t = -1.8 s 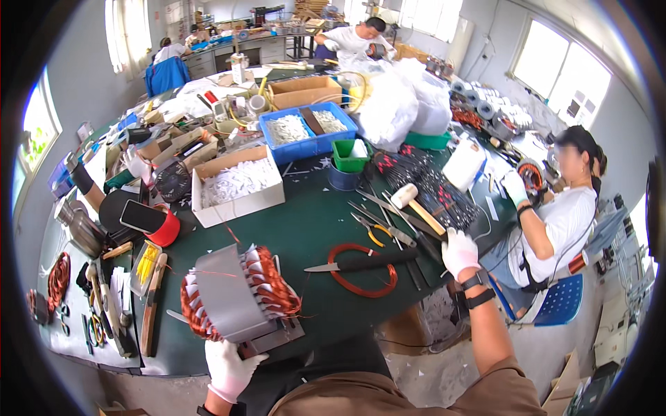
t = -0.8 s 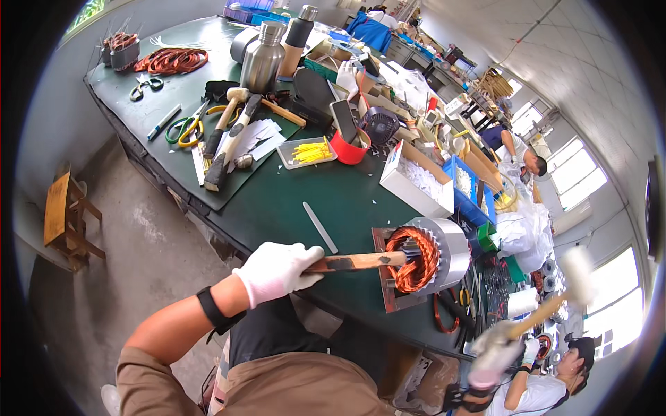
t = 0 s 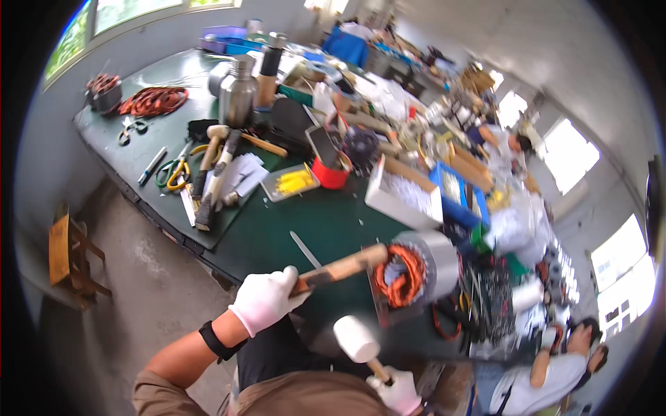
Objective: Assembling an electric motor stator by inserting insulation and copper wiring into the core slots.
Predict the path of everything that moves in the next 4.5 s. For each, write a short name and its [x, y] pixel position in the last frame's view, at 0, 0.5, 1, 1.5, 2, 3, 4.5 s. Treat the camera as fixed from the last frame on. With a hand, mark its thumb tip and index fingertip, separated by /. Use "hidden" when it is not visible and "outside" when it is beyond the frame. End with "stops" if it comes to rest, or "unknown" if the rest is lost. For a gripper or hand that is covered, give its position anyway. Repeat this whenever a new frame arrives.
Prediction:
stator core with copper windings: [418, 269] [406, 267] [393, 251] [393, 251] [393, 251] [393, 251] [413, 274]
white mallet with wooden handle: [369, 357] [472, 340] [440, 344] [476, 326] [432, 294] [479, 298] [485, 298]
flat wooden stick with dark band: [333, 271] [447, 326] [424, 320] [388, 307] [402, 344] [282, 208] [282, 208]
metal cradle stand: [391, 295] [377, 288] [373, 290] [373, 290] [373, 290] [372, 292] [380, 314]
left hand: [311, 298]/[293, 290] [392, 337]/[402, 309] [381, 343]/[400, 337] [402, 342]/[406, 336] [412, 371]/[415, 362] [358, 315]/[366, 296] [362, 248]/[358, 253]
right hand: [372, 373]/[377, 371] [425, 372]/[419, 363] [431, 378]/[436, 368] [475, 343]/[478, 340] [438, 334]/[442, 335] [475, 329]/[486, 320] [418, 302]/[414, 284]

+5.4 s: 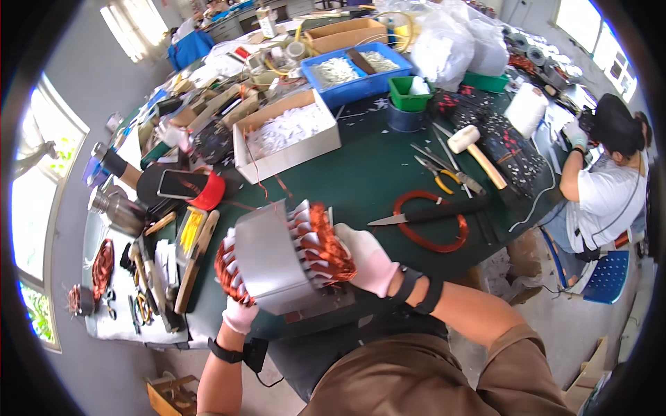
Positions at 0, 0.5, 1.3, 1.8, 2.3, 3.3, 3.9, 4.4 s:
loop of copper wire: [430, 220] [430, 220] [432, 225] [398, 292] [370, 276] [352, 272] [345, 274] [337, 286]
black-handled blade tool: [428, 213] [428, 213] [470, 208] [484, 214] stops
left hand: [261, 280]/[258, 263] [244, 281]/[235, 261] [248, 307]/[242, 296] [346, 341]/[365, 288] [311, 295]/[322, 304] [287, 293]/[301, 298] [299, 288]/[320, 287] [316, 312]/[320, 311]
right hand: [325, 242]/[330, 234] [372, 232]/[368, 214] [445, 198]/[446, 197] [419, 346]/[415, 339] [391, 271]/[411, 237] [462, 236]/[453, 229] [361, 245]/[381, 195] [369, 255]/[355, 231]

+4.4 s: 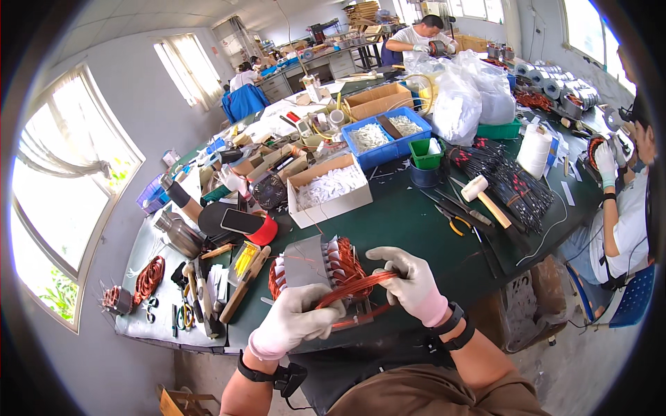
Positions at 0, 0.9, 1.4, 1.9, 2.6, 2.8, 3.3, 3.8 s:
loop of copper wire: [354, 297] [353, 298] [341, 304] [352, 306] [382, 311] [384, 314] [371, 304] [369, 302]
left hand: [334, 309]/[338, 312] [318, 316]/[328, 325] [303, 303]/[326, 321] [323, 306]/[342, 319] [356, 331]/[366, 333] [365, 337]/[372, 341] [319, 308]/[335, 316] [328, 306]/[341, 310]
right hand: [380, 278]/[371, 260] [371, 279]/[369, 274] [358, 318]/[334, 290] [372, 318]/[352, 299] [382, 339]/[377, 337] [378, 335]/[372, 332] [525, 289]/[522, 291] [537, 274]/[539, 269]

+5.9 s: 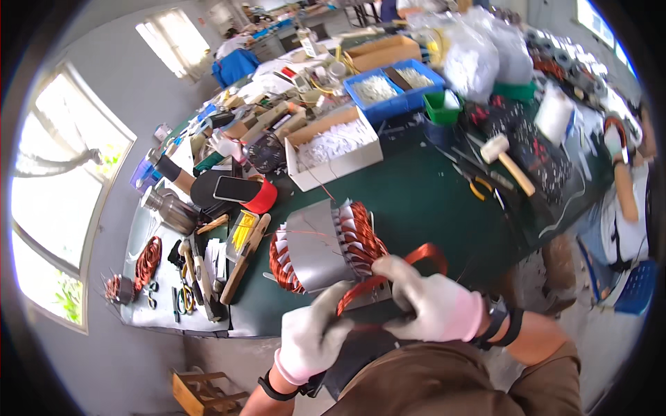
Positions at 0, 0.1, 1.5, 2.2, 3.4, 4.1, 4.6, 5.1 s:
stator core with copper windings: [323, 245] [323, 245] [323, 251] [322, 249] [330, 248] [343, 254] [354, 242] [346, 245]
loop of copper wire: [390, 283] [397, 277] [380, 244] [377, 248] hidden hidden hidden hidden
left hand: [334, 312]/[328, 288] [309, 316]/[304, 299] [263, 261]/[283, 241] [263, 266]/[285, 240] [253, 263]/[287, 251] [304, 258]/[309, 249] [321, 318]/[311, 303] [344, 319]/[335, 300]
right hand: [394, 321]/[378, 252] [401, 315]/[399, 241] [374, 272]/[379, 243] [366, 275]/[366, 254] [384, 268]/[386, 223] [384, 214]/[384, 226] [381, 204]/[365, 209] [403, 204]/[382, 206]

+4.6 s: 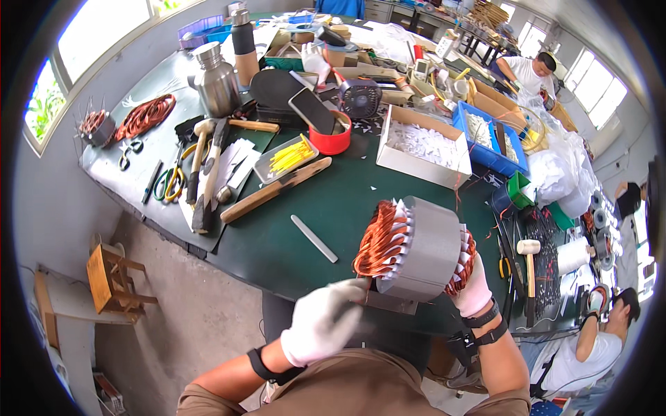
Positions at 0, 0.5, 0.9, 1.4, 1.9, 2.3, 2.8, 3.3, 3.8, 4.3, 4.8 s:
stator core with copper windings: [416, 250] [414, 250] [418, 250] [407, 253] [405, 256] [408, 255] [414, 258] [434, 268] [452, 278] [450, 270] [426, 272]
left hand: [349, 305]/[353, 287] [372, 317]/[383, 297] [372, 314]/[384, 298] [363, 229]/[358, 235] [366, 249]/[373, 240] [367, 253]/[370, 247] [363, 252]/[361, 249] [381, 254]/[378, 247] [380, 256]/[375, 244] [385, 247]/[381, 240] [376, 249]/[375, 242]
right hand: [455, 234]/[445, 230] [462, 243]/[446, 233] [464, 243]/[453, 236] [448, 233]/[448, 241] [446, 252]/[435, 244] [432, 272]/[425, 256] [446, 260]/[437, 254] [486, 271]/[471, 266] [490, 282]/[479, 282] [465, 294]/[458, 293] [443, 317]/[440, 315]

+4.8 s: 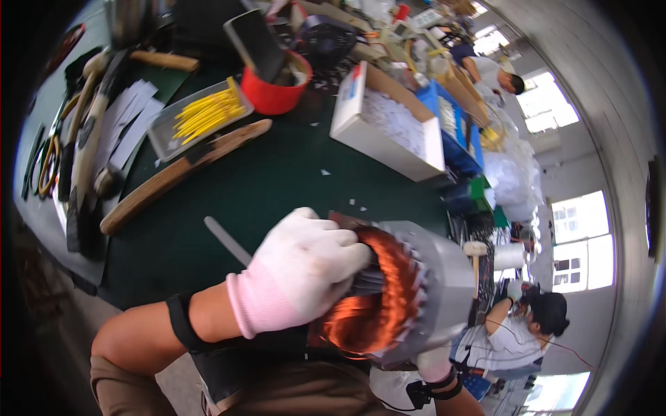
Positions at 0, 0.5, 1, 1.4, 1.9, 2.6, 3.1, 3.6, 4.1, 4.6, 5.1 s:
stator core with copper windings: [395, 293] [383, 287] [402, 291] [402, 293] [401, 292] [397, 290] stops
left hand: [343, 275]/[346, 271] [345, 269]/[345, 260] [352, 275]/[361, 266] [350, 278]/[357, 269] [349, 277]/[349, 272] [350, 269]/[363, 230] [352, 266]/[362, 237] [349, 262]/[358, 238] [349, 265]/[359, 238] [352, 265]/[362, 236] [352, 264]/[365, 236]
right hand: [402, 332]/[396, 326] [455, 276]/[459, 269] [473, 314]/[476, 299] [460, 311]/[464, 292] [468, 317]/[471, 303] [457, 314]/[459, 303] [454, 313]/[454, 300] [460, 312]/[465, 300] [473, 316]/[479, 309] [474, 318]/[478, 308] [455, 314]/[456, 303]

